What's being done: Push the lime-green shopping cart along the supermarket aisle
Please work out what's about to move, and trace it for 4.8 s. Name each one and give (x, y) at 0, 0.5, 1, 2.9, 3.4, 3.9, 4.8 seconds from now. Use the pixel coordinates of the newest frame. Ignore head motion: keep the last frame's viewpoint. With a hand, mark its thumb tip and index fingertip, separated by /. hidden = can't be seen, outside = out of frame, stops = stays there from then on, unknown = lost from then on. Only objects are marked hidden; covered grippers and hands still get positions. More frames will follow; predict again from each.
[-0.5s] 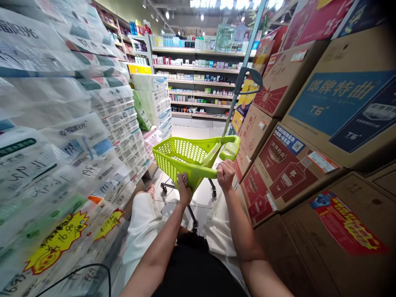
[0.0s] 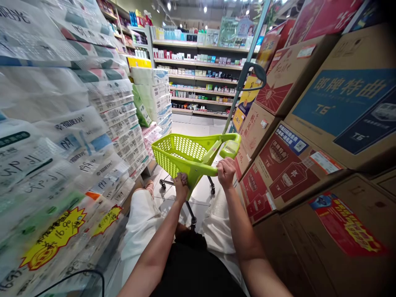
lime-green shopping cart: (187, 159) (188, 157) (190, 156) (185, 148) (187, 149) (187, 149) (183, 152)
small pink cleaning cloth: (183, 177) (174, 164) (186, 168) (151, 147) (159, 150) (197, 159) (173, 155)
left hand: (186, 181)/(182, 173) (182, 171)/(178, 165) (184, 173)/(185, 165) (154, 153)/(153, 145) (158, 155)/(159, 149) (192, 167)/(199, 162) (174, 165)/(179, 156)
right hand: (221, 163)/(218, 171) (221, 166)/(218, 172) (224, 166)/(220, 173) (222, 160)/(218, 166) (221, 161)/(217, 167) (224, 164)/(221, 171) (198, 164)/(196, 162)

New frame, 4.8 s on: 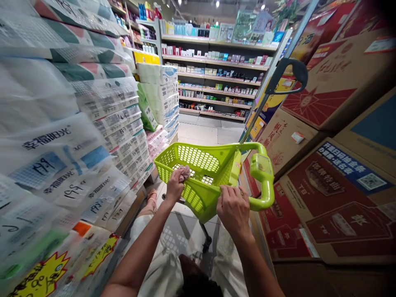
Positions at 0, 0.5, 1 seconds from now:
lime-green shopping cart: (200, 174) (195, 170) (191, 170)
small pink cleaning cloth: (184, 172) (186, 173) (161, 161)
left hand: (186, 186)/(193, 175) (174, 179)/(183, 169) (156, 169)/(162, 159)
right hand: (221, 194)/(217, 189) (197, 186)/(196, 187) (195, 185)/(194, 187)

